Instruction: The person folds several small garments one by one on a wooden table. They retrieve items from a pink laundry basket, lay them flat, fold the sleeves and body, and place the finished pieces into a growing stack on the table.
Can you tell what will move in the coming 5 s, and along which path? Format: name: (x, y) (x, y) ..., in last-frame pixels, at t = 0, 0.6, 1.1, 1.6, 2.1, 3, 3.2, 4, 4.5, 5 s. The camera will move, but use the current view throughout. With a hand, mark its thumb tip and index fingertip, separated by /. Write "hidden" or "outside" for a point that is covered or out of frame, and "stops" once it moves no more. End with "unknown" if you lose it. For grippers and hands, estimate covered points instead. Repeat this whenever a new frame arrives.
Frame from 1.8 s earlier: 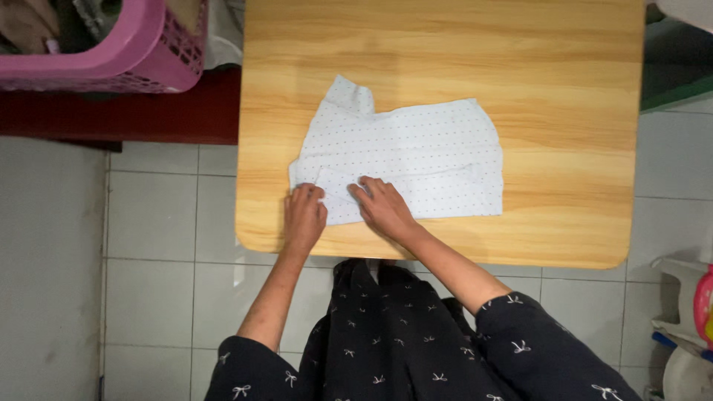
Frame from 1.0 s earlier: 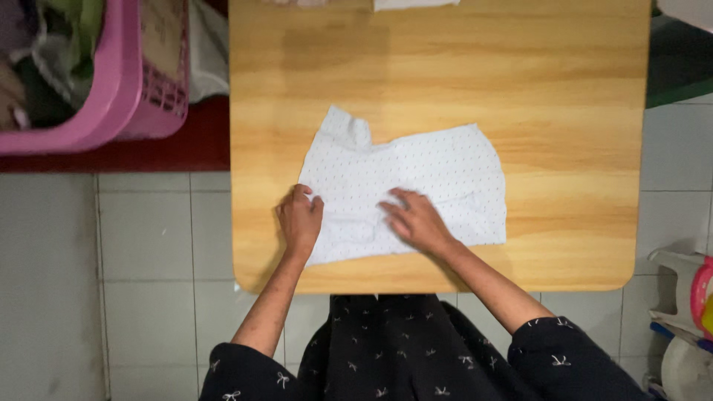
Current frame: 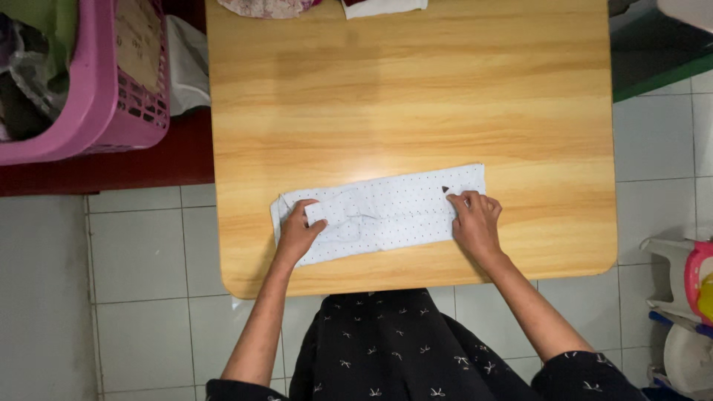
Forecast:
light blue dotted collared shirt: (381, 214) (383, 201) (376, 196) (359, 202) (363, 200) (419, 202) (419, 208) (391, 202) (380, 199) (382, 205)
left hand: (325, 224)/(316, 204) (363, 212)/(335, 181) (390, 202)/(394, 186) (368, 184)/(372, 175) (298, 224)/(266, 215) (415, 254)/(426, 233) (393, 231)/(383, 190) (333, 207)/(333, 202) (352, 214)/(337, 207) (359, 205)/(353, 191)
right hand: (461, 218)/(451, 198) (423, 181)/(425, 162) (460, 182)/(473, 179) (418, 201)/(424, 187) (356, 216)/(357, 193) (460, 193)/(451, 177) (460, 196)/(471, 171) (442, 213)/(459, 190) (406, 201)/(418, 190) (407, 201)/(403, 199)

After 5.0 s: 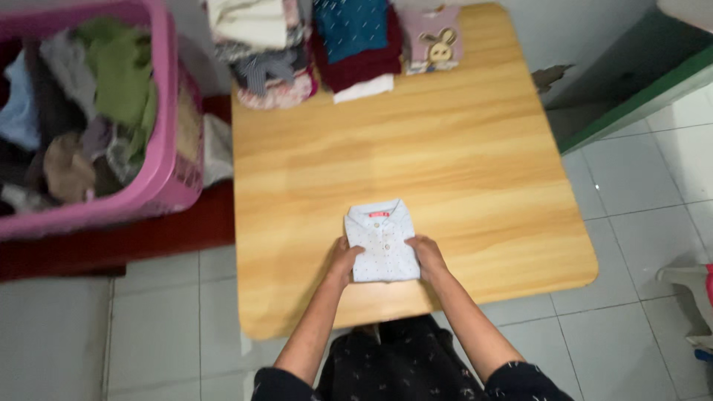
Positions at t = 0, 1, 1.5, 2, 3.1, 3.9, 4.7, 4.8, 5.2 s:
light blue dotted collared shirt: (382, 241) (436, 66) (437, 56) (421, 4) stops
dark grey garment: hidden hidden hidden hidden (80, 165) (62, 91) (68, 103) (68, 102) (39, 101)
left hand: (364, 246)/(358, 235) (406, 96)/(400, 74) (419, 106)/(409, 83) (363, 101)/(357, 83) (36, 170)/(30, 157) outside (127, 159)/(124, 118) (109, 153)/(119, 118) (80, 145)/(69, 119)
right hand: (405, 238)/(402, 238) (460, 91)/(458, 68) (447, 88)/(446, 73) (384, 89)/(379, 68) (84, 116)/(62, 100) (47, 32)/(31, 20) (204, 170)/(190, 157) (205, 170)/(192, 157) (160, 185)/(174, 155)

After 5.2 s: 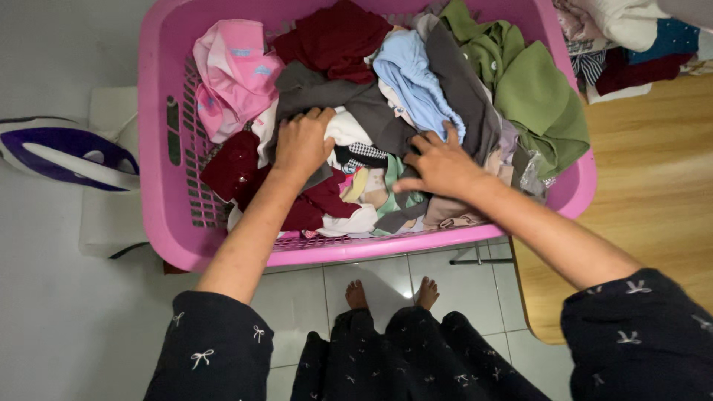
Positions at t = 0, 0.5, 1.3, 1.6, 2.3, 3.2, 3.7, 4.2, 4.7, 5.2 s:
pink patterned baby shirt: hidden hidden (382, 105) (420, 141) (368, 132) (560, 173) (674, 152) (568, 201) (575, 197) (623, 124)
red strawberry T-shirt: hidden hidden (393, 142) (439, 175) stops
dark grey garment: (340, 100) (335, 91) (293, 81) (271, 76) (271, 76) hidden hidden hidden hidden hidden
black and white garment with checked trim: (354, 143) (324, 129) (334, 53) (316, 113) (276, 118) stops
left hand: (332, 141)/(331, 115) (295, 113)/(295, 91) (275, 86)/(271, 55) (269, 137)/(269, 102) (400, 142)/(394, 137) (585, 97)/(598, 85) (615, 141)/(633, 120) (552, 279)/(553, 255) (533, 240)/(533, 226) (554, 117)/(565, 99)
right hand: (402, 192)/(412, 162) (364, 179)/(350, 170) (440, 91)/(454, 75) (501, 132)/(496, 114) (482, 99)/(476, 105) (566, 132)/(562, 107) (705, 167)/outside (611, 269)/(605, 249) (629, 241)/(623, 237) outside/(712, 113)

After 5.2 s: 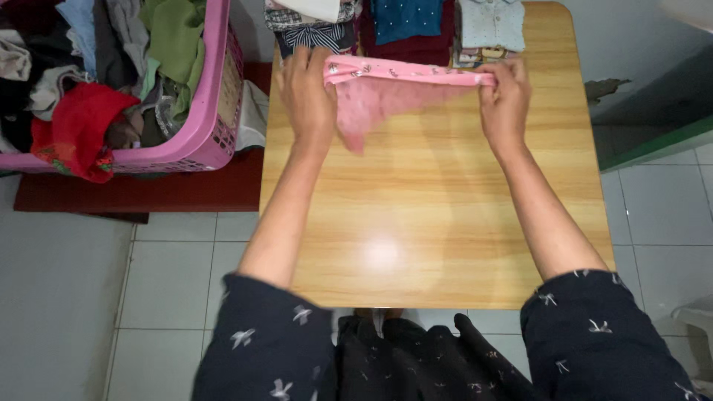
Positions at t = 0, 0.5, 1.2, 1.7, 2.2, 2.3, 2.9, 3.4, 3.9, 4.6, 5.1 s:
pink patterned baby shirt: (396, 91) (377, 177) (385, 211) (392, 226) (392, 201) (386, 197) (381, 182) (381, 207) (395, 222) (405, 228) (407, 210)
left hand: (325, 84)/(328, 64) (343, 244)/(348, 230) (352, 224)/(351, 204) (348, 208)/(336, 183) (337, 253)/(336, 229) (324, 258)/(324, 234) (338, 241)/(339, 237) (332, 251)/(333, 251) (323, 159)/(322, 150) (369, 216)/(362, 191) (338, 261)/(338, 237)
right hand: (484, 87)/(479, 80) (450, 225)/(441, 212) (431, 221)/(428, 213) (444, 182)/(453, 163) (405, 220)/(407, 201) (445, 220)/(452, 201) (455, 206)/(455, 205) (464, 210)/(463, 207) (471, 164)/(474, 156) (457, 197)/(463, 184) (478, 241)/(484, 223)

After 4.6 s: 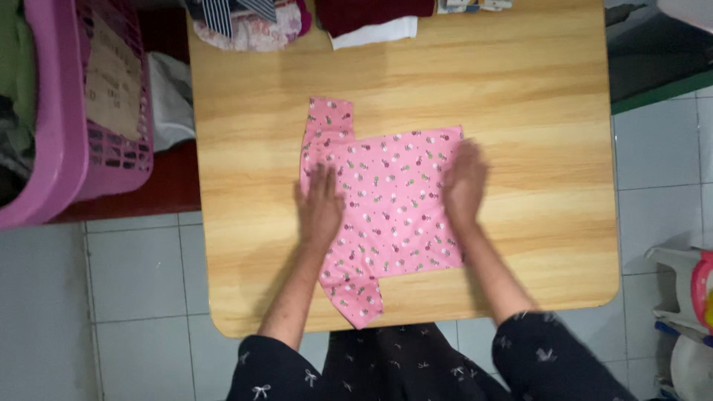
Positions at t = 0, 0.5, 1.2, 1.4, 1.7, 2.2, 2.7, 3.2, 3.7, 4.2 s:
pink patterned baby shirt: (388, 206) (390, 185) (392, 187) (390, 186) (386, 196) (397, 207) (401, 211) (380, 219) (389, 228) (374, 222)
left hand: (346, 196)/(334, 167) (314, 252)/(311, 226) (328, 226)/(327, 219) (327, 203)/(320, 190) (316, 244)/(311, 215) (326, 226)/(315, 227) (317, 204)/(306, 196) (324, 172)/(323, 159) (305, 234)/(291, 224) (362, 237)/(358, 212)
right hand: (448, 167)/(455, 149) (472, 219)/(479, 198) (479, 213)/(472, 211) (462, 201)/(464, 190) (464, 232)/(472, 209) (374, 202)/(383, 187) (402, 223)/(386, 211) (449, 188)/(445, 175) (424, 226)/(421, 213) (367, 202)/(349, 204)

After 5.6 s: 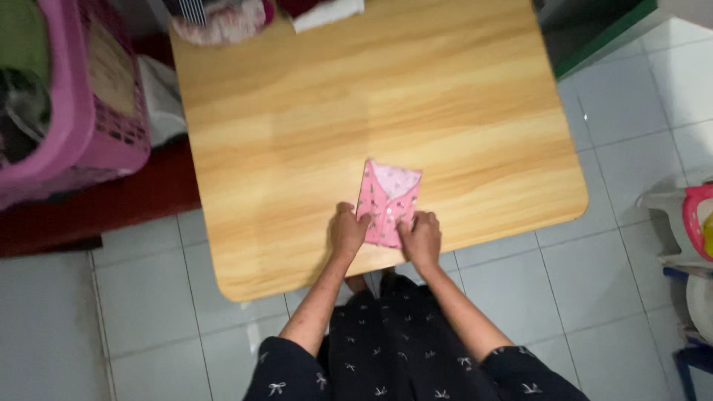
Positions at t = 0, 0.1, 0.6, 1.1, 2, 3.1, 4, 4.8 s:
pink patterned baby shirt: (389, 204) (388, 213) (423, 144) (416, 6) outside outside outside hidden
red strawberry T-shirt: hidden hidden hidden hidden outside outside (375, 135) (380, 164)
left hand: (367, 217)/(350, 208) (373, 222)/(362, 220) (397, 166)/(391, 152) (391, 51)/(382, 33) (347, 57)/(346, 51) outside (352, 129)/(348, 124) (323, 214)/(325, 206)
right hand: (401, 223)/(413, 219) (398, 228)/(409, 226) (440, 168)/(445, 135) (443, 44)/(431, 10) (383, 71)/(381, 52) (44, 135)/(55, 130) (406, 46)/(382, 27) (425, 226)/(420, 213)

